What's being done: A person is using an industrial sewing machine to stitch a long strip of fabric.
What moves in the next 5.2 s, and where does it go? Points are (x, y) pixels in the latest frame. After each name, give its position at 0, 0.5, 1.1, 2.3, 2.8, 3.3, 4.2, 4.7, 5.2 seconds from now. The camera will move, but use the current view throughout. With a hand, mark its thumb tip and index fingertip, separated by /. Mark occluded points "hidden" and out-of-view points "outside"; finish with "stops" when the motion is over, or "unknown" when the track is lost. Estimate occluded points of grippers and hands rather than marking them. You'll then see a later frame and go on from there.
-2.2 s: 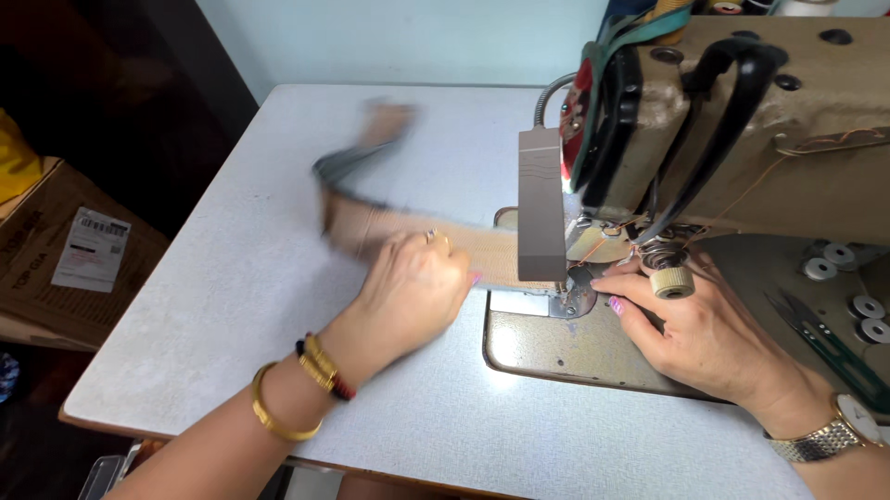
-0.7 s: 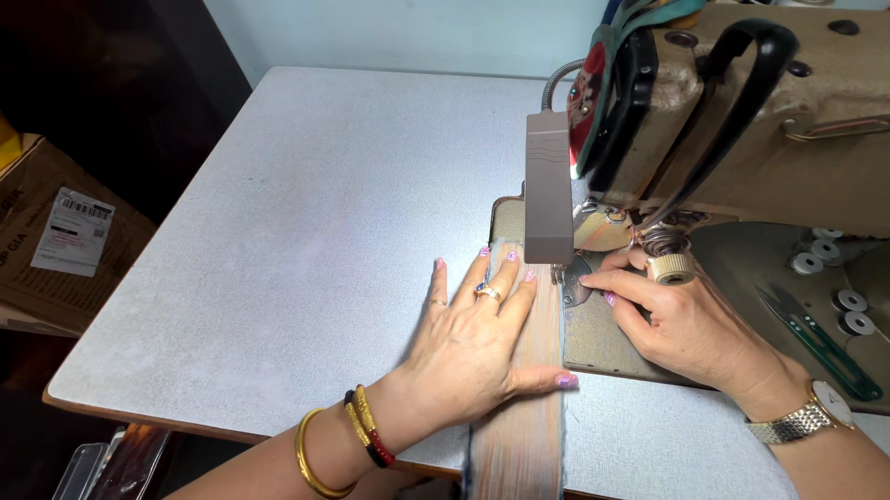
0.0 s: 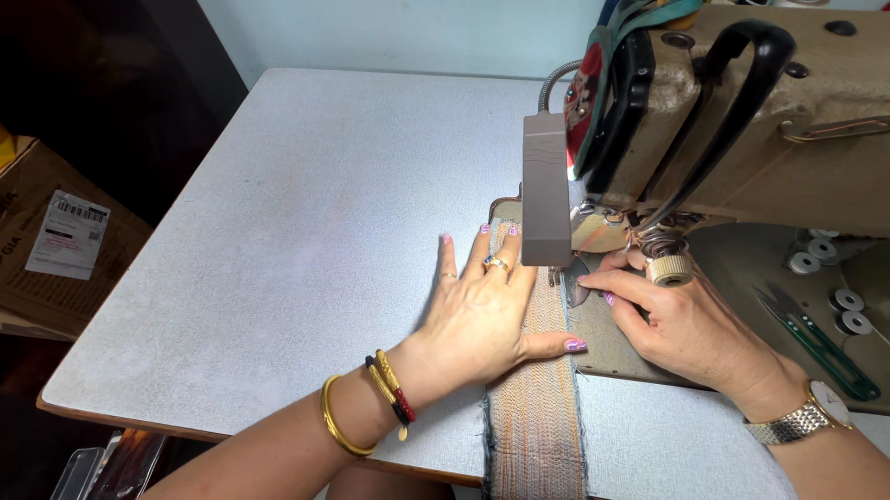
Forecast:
long denim fabric strip with orange stitching: (535, 406) (531, 390) (530, 374) (525, 352) (522, 326) (535, 312) (538, 294) (533, 279) (529, 266)
left hand: (579, 349)/(532, 256) (578, 324)/(540, 216) (575, 308)/(540, 191) (568, 351)/(544, 235) (563, 312)/(533, 195) (568, 368)/(533, 231) (569, 359)/(565, 255) (566, 326)/(566, 211) (559, 313)/(562, 184)
right hand: (615, 292)/(582, 283) (616, 292)/(583, 283) (616, 291)/(584, 282) (620, 292)/(584, 285) (615, 293)/(583, 284) (616, 294)/(582, 287) (611, 323)/(572, 313) stops

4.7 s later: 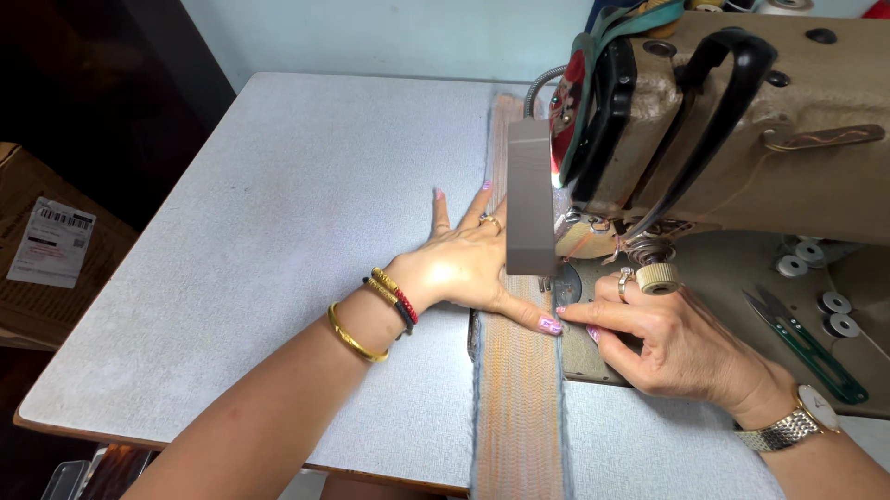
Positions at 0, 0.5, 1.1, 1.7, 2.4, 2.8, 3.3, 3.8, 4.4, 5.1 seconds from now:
long denim fabric strip with orange stitching: (520, 286) (517, 273) (522, 276) (515, 253) (509, 219) (506, 202) (507, 183) (507, 168) (504, 157) (499, 150)
left hand: (552, 335)/(553, 217) (546, 320)/(549, 190) (565, 402)/(519, 271) (563, 364)/(524, 230) (556, 390)/(544, 253) (551, 368)/(547, 224) (545, 335)/(540, 206) (528, 331)/(541, 201) (518, 308)/(539, 191) (513, 274)/(517, 170)

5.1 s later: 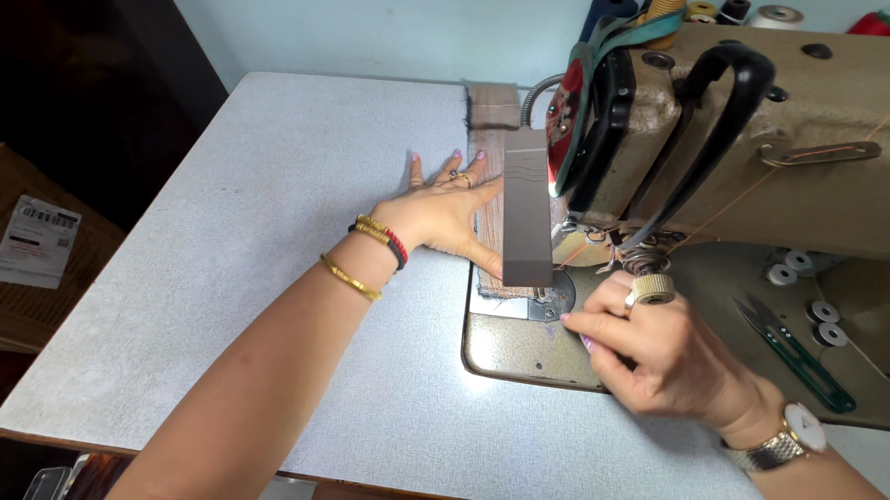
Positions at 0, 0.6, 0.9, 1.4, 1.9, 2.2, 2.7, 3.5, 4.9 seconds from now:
long denim fabric strip with orange stitching: (494, 156) (370, 215) (290, 385) (539, 405) (578, 406) (578, 391) (572, 385) (573, 379) (573, 363)
left hand: (507, 280)/(511, 175) (467, 297)/(406, 258) (455, 424)/(407, 412) outside/(557, 450) (609, 492)/(609, 418) (606, 478)/(601, 401) (559, 475)/(565, 415) (565, 462)/(569, 400) (574, 428)/(556, 346)
right hand: (587, 333)/(563, 320) (524, 383)/(494, 332) (545, 362)/(563, 359) (597, 319)/(600, 327) (596, 319)/(583, 302) (597, 315)/(578, 287) (592, 310)/(572, 271) (588, 313)/(571, 271) (586, 314)/(573, 272)

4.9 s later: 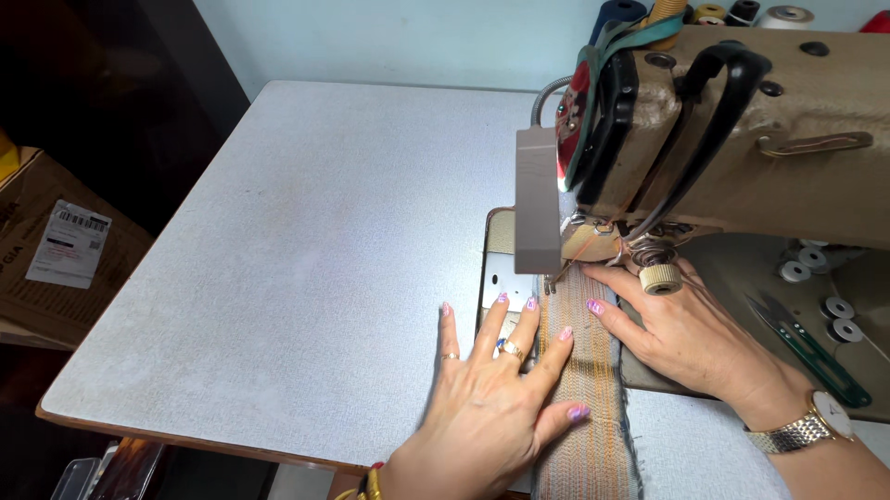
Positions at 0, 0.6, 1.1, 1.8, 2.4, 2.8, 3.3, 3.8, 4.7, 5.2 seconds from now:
long denim fabric strip with orange stitching: (584, 354) (581, 342) (575, 321) (573, 301) (573, 288) (571, 283) (572, 278) (570, 259) (568, 227) (564, 209)
left hand: (585, 415)/(567, 336) (585, 435)/(565, 351) (579, 413)/(561, 335) (571, 401)/(554, 329) (574, 408)/(557, 335) (578, 411)/(562, 335) (582, 411)/(564, 338) (591, 414)/(572, 336) (578, 388)/(565, 324) (585, 395)/(571, 326)

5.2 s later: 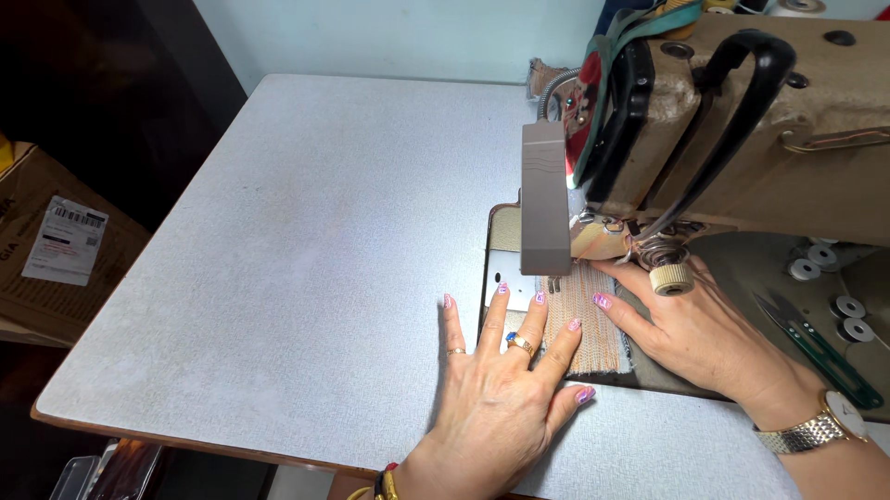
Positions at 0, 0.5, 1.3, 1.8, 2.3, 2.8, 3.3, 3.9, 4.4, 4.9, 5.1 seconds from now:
long denim fabric strip with orange stitching: (570, 206) (572, 195) (567, 184) (459, 151) (459, 400) (550, 404) (560, 405) (559, 390) (556, 376) (548, 362) (545, 357)
left hand: (591, 397)/(577, 327) (602, 403)/(582, 325) (561, 218)/(575, 182) (519, 233)/(495, 218) (481, 418)/(440, 412) (565, 482)/(563, 422) (592, 484)/(581, 416) (574, 441)/(574, 377) (575, 424)/(567, 347) (565, 391)/(534, 306) (560, 375)/(529, 292)
right hand: (604, 303)/(590, 260) (602, 301)/(589, 259) (604, 301)/(593, 275) (616, 299)/(593, 287) (618, 294)/(595, 289) (622, 293)/(597, 285) (629, 289)/(599, 285) (632, 288)/(602, 282) stops

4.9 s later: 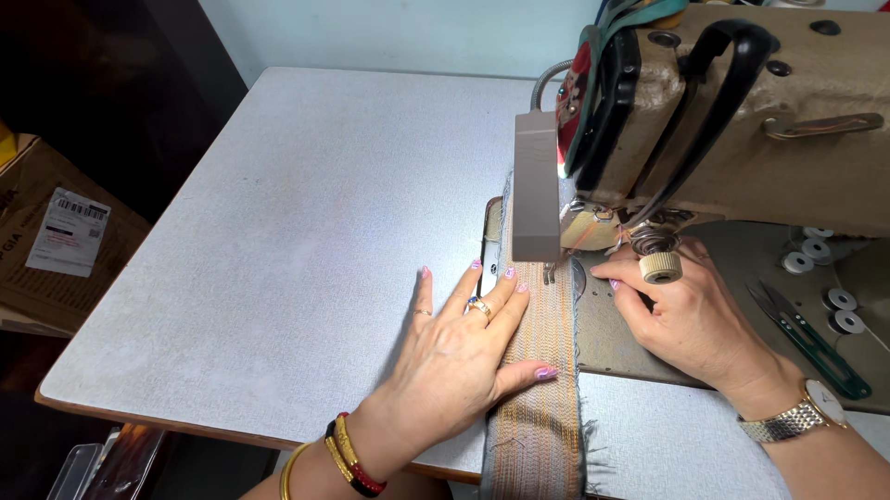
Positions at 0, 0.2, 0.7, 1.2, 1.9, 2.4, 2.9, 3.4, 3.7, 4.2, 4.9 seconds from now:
long denim fabric strip with orange stitching: (538, 350) (536, 345) (537, 339) (535, 316) (540, 311) (537, 296) (535, 283) (532, 269) (531, 256) (534, 236) (530, 207)
left hand: (554, 377)/(525, 295) (550, 362)/(521, 282) (543, 325)/(528, 259) (538, 289)/(537, 220) (549, 381)/(532, 316) (552, 383)/(529, 290) (552, 363)/(530, 269) (544, 331)/(534, 247) (544, 308)/(542, 224) (555, 354)/(538, 249) (541, 315)/(531, 281)
right hand: (624, 276)/(596, 271) (626, 275)/(596, 271) (628, 276)/(596, 271) (623, 279)/(594, 272) (573, 335)/(562, 306) (575, 331)/(562, 301) (580, 313)/(568, 291) (583, 320)/(565, 297) (587, 314)/(566, 292) (591, 312)/(566, 286) (587, 323)/(563, 301)

